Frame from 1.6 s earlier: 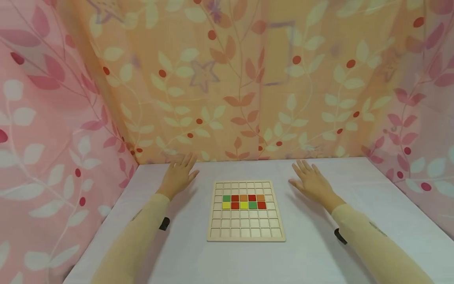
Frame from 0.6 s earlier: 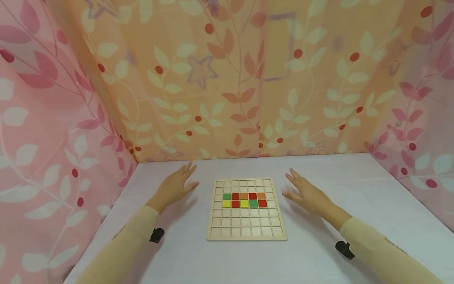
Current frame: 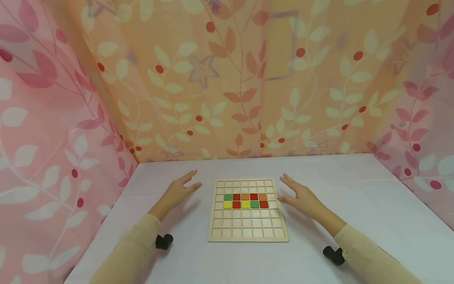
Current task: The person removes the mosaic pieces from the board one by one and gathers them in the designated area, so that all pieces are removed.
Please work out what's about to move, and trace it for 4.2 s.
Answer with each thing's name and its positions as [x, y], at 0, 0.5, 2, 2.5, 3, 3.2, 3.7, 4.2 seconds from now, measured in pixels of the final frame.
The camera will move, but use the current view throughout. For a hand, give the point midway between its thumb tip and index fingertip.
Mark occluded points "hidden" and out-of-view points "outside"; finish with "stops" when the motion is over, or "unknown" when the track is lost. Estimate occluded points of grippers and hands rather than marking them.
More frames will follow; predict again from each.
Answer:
left hand: [198, 177] [203, 179] [211, 192] [211, 196] [213, 202] stops
right hand: [279, 188] [275, 189] [270, 191] [268, 192] [267, 193] stops

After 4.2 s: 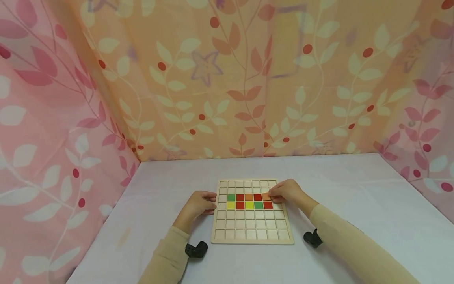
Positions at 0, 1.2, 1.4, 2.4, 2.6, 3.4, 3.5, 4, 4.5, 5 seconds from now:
orange square tile: [266, 196] [290, 193] [292, 194] [293, 194] [293, 195] hidden hidden hidden hidden hidden
right hand: [269, 194] [292, 191] [295, 191] [296, 193] [296, 193] [271, 190] [269, 191] [261, 193] stops

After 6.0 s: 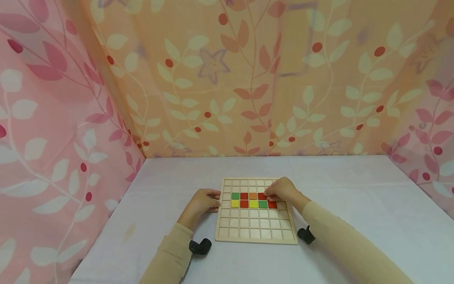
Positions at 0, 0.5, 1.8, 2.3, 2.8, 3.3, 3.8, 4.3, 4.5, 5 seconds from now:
red square tile: [262, 196] [262, 196] [303, 190] [311, 191] [310, 195] stops
right hand: [264, 194] [263, 194] [305, 188] [314, 190] [312, 192] [314, 194] [314, 193] [314, 186] [306, 183] [278, 186]

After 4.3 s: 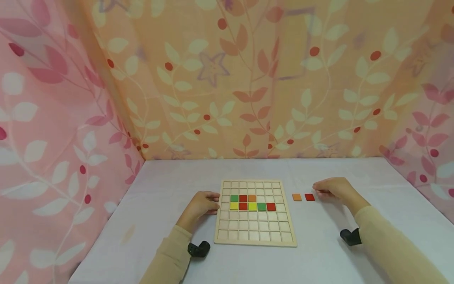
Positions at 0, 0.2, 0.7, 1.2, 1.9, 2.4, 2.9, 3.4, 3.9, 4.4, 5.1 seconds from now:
orange square tile: [252, 198] [252, 198] [252, 198] [252, 198] [252, 198] [252, 198] [252, 197] [255, 196] [270, 191] [285, 190] [304, 189]
right hand: [313, 187] [305, 185] [277, 188] [261, 193] [253, 198] [253, 197] [253, 195] [256, 193] [272, 188] [288, 186] [306, 186]

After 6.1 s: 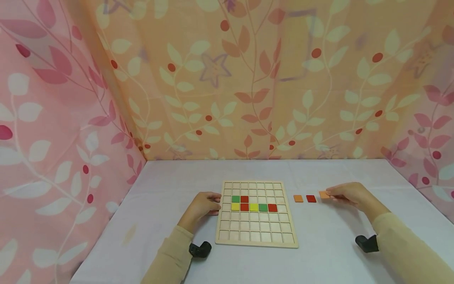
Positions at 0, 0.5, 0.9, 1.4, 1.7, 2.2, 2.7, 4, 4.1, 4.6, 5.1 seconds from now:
right hand: [326, 193] [325, 195] [326, 196] [327, 196] [321, 189] [288, 187] [267, 190] [246, 198] stops

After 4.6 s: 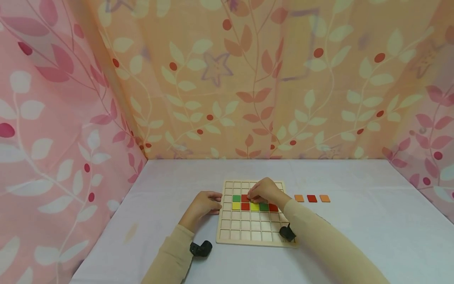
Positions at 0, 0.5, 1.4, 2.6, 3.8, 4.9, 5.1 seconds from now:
red square tile: [245, 198] [245, 198] [270, 193] [312, 192] [337, 196] stops
right hand: [247, 197] [246, 196] [272, 191] [314, 190] [339, 195] [341, 191] [328, 185]

